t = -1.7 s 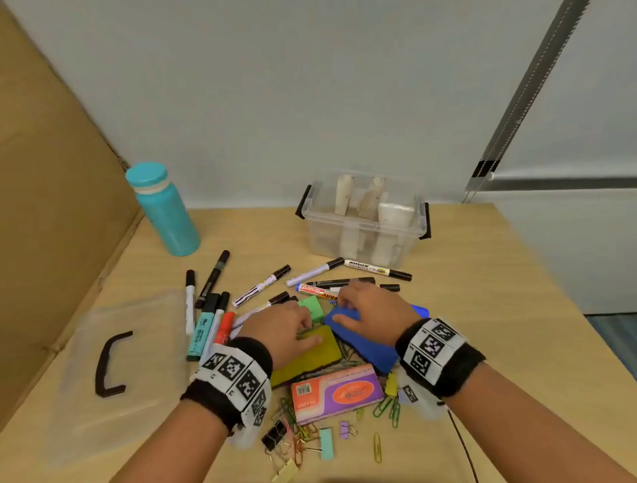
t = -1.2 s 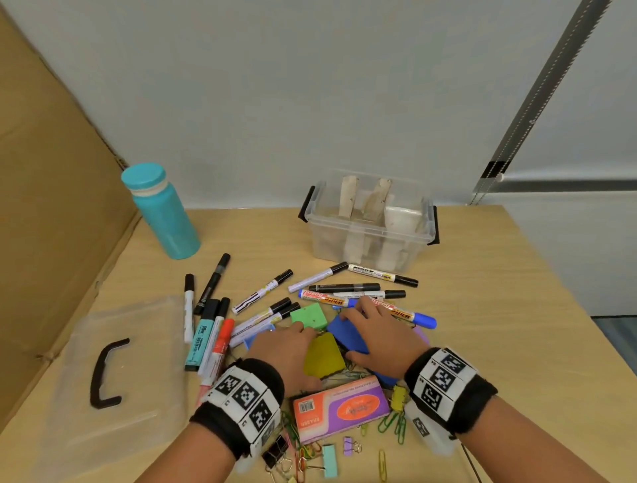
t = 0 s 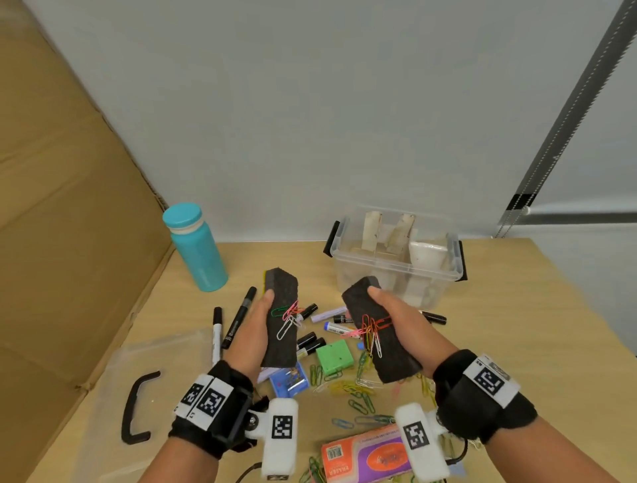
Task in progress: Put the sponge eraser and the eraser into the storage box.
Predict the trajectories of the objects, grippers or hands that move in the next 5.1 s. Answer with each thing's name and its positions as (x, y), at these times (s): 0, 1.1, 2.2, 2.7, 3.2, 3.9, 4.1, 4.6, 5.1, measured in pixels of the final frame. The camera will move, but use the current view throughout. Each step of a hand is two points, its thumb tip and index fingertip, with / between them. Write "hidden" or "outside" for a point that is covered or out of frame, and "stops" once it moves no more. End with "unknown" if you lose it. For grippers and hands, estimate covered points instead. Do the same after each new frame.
yellow sponge eraser: (280, 317) (285, 314) (289, 317) (291, 333) (295, 323) (287, 311) (290, 317) (265, 319) (258, 322)
blue sponge eraser: (379, 330) (311, 348) (315, 362) (355, 322) (332, 317) (324, 313) (317, 314) (288, 312) (280, 315)
bunch of colored paper clips: (372, 333) hidden hidden (354, 336) (338, 335) (337, 327) (334, 323) (307, 315) (296, 310)
left hand: (275, 293)/(298, 305) (283, 296)/(306, 298) (289, 292)/(301, 286) (306, 318)/(309, 307) (302, 309)/(307, 296) (301, 290)/(317, 288) (312, 296)/(331, 296) (281, 294)/(299, 296) (267, 296)/(286, 292)
right hand: (371, 291)/(355, 308) (298, 376)/(301, 318) (311, 387)/(303, 338) (349, 307)/(343, 284) (337, 282)/(326, 263) (329, 273)/(314, 272) (321, 268)/(309, 267) (320, 325)/(320, 320) (353, 355)/(335, 350)

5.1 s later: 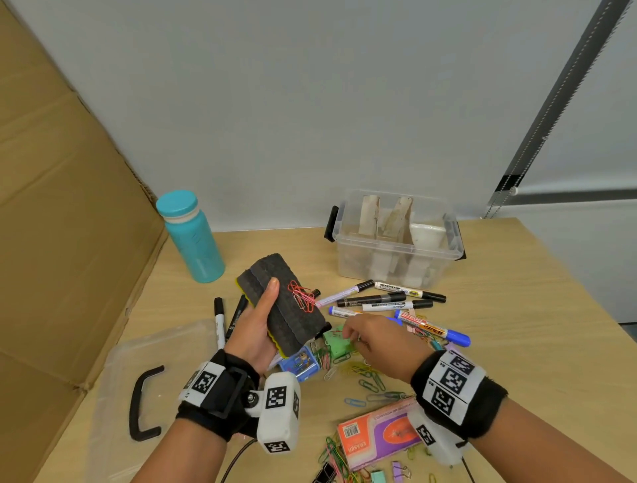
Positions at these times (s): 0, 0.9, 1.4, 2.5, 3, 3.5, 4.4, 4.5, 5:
yellow sponge eraser: (267, 309) (283, 323) (279, 324) (272, 323) (278, 330) (272, 332) (265, 307) (261, 309) (249, 324)
blue sponge eraser: (289, 301) (305, 314) (302, 316) (294, 317) (296, 326) (292, 326) (285, 300) (281, 301) (268, 316)
orange and purple eraser: (384, 433) (384, 433) (384, 433) (384, 433) (391, 439) (412, 263) (389, 179) (375, 185) (360, 195)
bunch of colored paper clips: (302, 296) (314, 307) (351, 380) stops
left hand: (276, 282)/(292, 278) (296, 295)/(309, 293) (294, 299)/(308, 298) (297, 303)/(301, 292) (300, 305)/(305, 299) (290, 303)/(298, 300) (285, 278)/(290, 276) (280, 280)/(287, 279) (267, 294)/(274, 292)
right hand: (362, 336)/(343, 333) (344, 322)/(341, 314) (348, 324)/(341, 317) (386, 365)/(366, 356) (410, 435)/(404, 407) (427, 248)/(420, 253) (411, 164)/(414, 176) (389, 178)/(395, 182) (373, 190)/(377, 184)

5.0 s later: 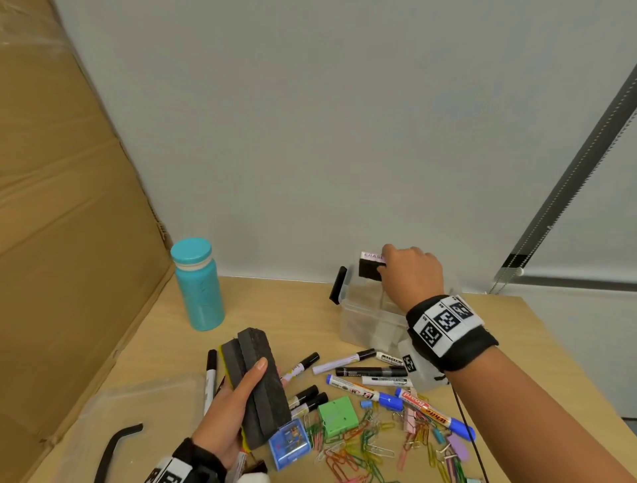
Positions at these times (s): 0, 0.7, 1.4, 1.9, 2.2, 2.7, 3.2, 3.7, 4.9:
yellow sponge eraser: (244, 390) (248, 396) (309, 350) (323, 350) (329, 332) (282, 350) (271, 361) (304, 323) (357, 300)
blue sponge eraser: (265, 383) (274, 390) (323, 349) (340, 345) (358, 320) (368, 268) (349, 298) (355, 346) (355, 346)
orange and purple eraser: (372, 266) (356, 312) (354, 310) (354, 310) (354, 310) (354, 310) (354, 310) hidden hidden
left hand: (267, 360)/(274, 356) (276, 368)/(284, 366) (334, 362)/(321, 334) (345, 378)/(336, 335) (353, 358)/(342, 321) (314, 348)/(298, 315) (304, 360)/(291, 335) (320, 348)/(294, 296) (337, 308)/(328, 297)
right hand: (384, 261)/(389, 256) (367, 295)/(373, 302) (346, 308)/(332, 314) (345, 347)/(335, 311) (368, 328)/(355, 303) (377, 265)/(382, 256) (361, 293)/(361, 287) (328, 285)/(327, 286) (363, 281)/(356, 273)

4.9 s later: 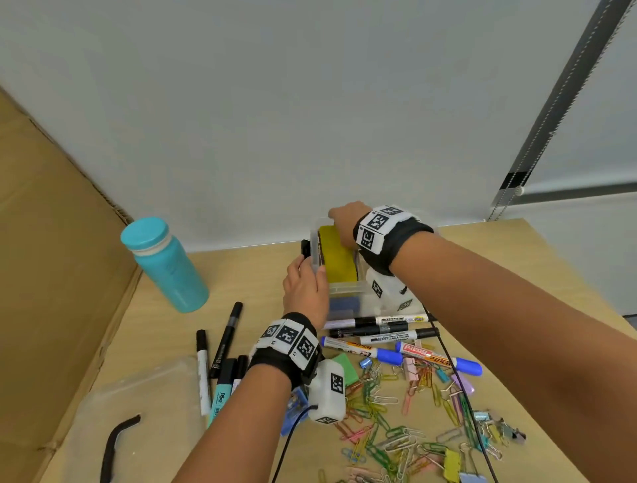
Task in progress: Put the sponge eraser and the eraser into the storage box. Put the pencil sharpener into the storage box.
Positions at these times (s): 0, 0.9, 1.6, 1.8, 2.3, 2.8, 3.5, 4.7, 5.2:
green pencil sharpener: (345, 368) (336, 372) (358, 371) (351, 303) (336, 267) (336, 274) stops
blue pencil sharpener: (296, 410) (292, 410) (304, 394) (303, 378) (292, 355) (287, 345) (339, 228) (327, 258) (331, 252)
left hand: (319, 266)/(310, 255) (314, 407)/(306, 361) (317, 409)/(313, 364) (317, 392)/(310, 350) (307, 364)/(289, 319) (300, 354)/(283, 311) (335, 270)/(318, 239) (334, 271)/(318, 244) (326, 270)/(315, 244)
right hand: (345, 232)/(337, 225) (355, 374)/(329, 346) (360, 389)/(360, 374) (353, 319)/(357, 303) (330, 259)/(338, 254) (336, 248)/(330, 240) (351, 227)/(349, 215) (329, 253)/(333, 251) (362, 253)/(341, 246)

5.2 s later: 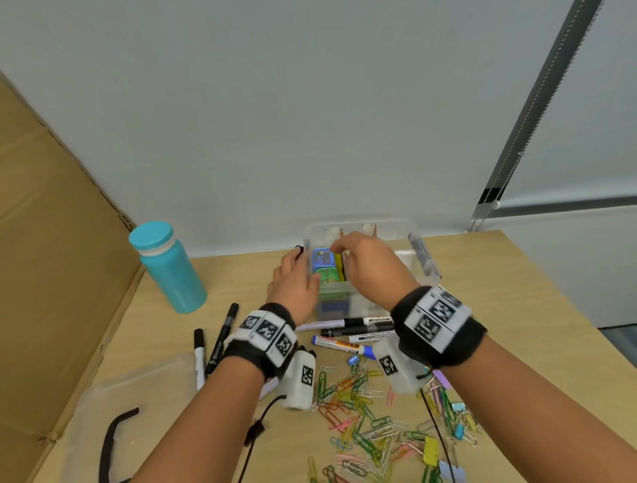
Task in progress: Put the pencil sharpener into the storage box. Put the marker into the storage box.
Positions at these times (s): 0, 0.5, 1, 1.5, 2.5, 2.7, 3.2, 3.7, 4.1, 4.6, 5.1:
blue-capped marker with red label: (411, 356) (411, 356) (425, 359) (419, 251) hidden hidden (374, 272) (374, 272) (374, 272) (374, 272) hidden
blue-capped white marker: (345, 347) (371, 354) (378, 363) (349, 337) (382, 270) (380, 264) (357, 273) (357, 273) (357, 273) (357, 273) hidden
white marker with black cap: (370, 338) (370, 338) (370, 338) (370, 338) (370, 338) (370, 338) (370, 338) (370, 338) (377, 343) (393, 321) (366, 254)
left hand: (318, 271)/(308, 248) (354, 351)/(368, 342) (362, 362)/(370, 354) (345, 346)/(352, 333) (373, 278)/(385, 262) (363, 269)/(381, 257) (362, 286)/(371, 279) (339, 341)/(353, 319) (339, 345)/(348, 326) (342, 339)/(352, 322) (340, 340)/(347, 325)
right hand: (350, 255)/(332, 249) (436, 337)/(428, 336) (442, 373)/(437, 356) (426, 254)/(411, 238) (414, 281)/(421, 251) (415, 283)/(424, 254) (414, 289)/(427, 255) (426, 336)/(427, 320) (420, 339)/(407, 327) (422, 320)/(414, 312) (377, 254)/(370, 247)

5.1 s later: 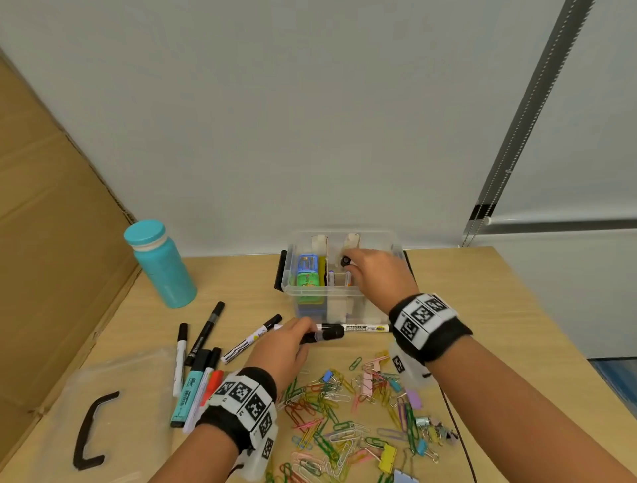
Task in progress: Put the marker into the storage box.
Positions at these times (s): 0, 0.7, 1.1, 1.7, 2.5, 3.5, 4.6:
black marker: (321, 335) (359, 305) (342, 262) (346, 277) (346, 277) (346, 277) hidden
white marker with yellow label: (360, 328) (360, 328) (360, 328) (374, 326) (357, 321) (381, 243) hidden
pale lavender marker with black cap: (325, 327) (325, 327) (325, 327) (324, 327) (304, 341) (314, 333) (349, 255)
left hand: (309, 342)/(318, 328) (338, 299)/(360, 283) (328, 254)/(352, 240) (308, 334)/(331, 314) (311, 347)/(323, 337) (307, 340)/(326, 325) (340, 279)/(367, 264)
right hand: (350, 261)/(345, 254) (389, 288)/(395, 265) (393, 290)/(396, 265) (418, 313)/(425, 296) (359, 341)/(354, 325) (390, 219)/(391, 214) (389, 280)/(402, 258)

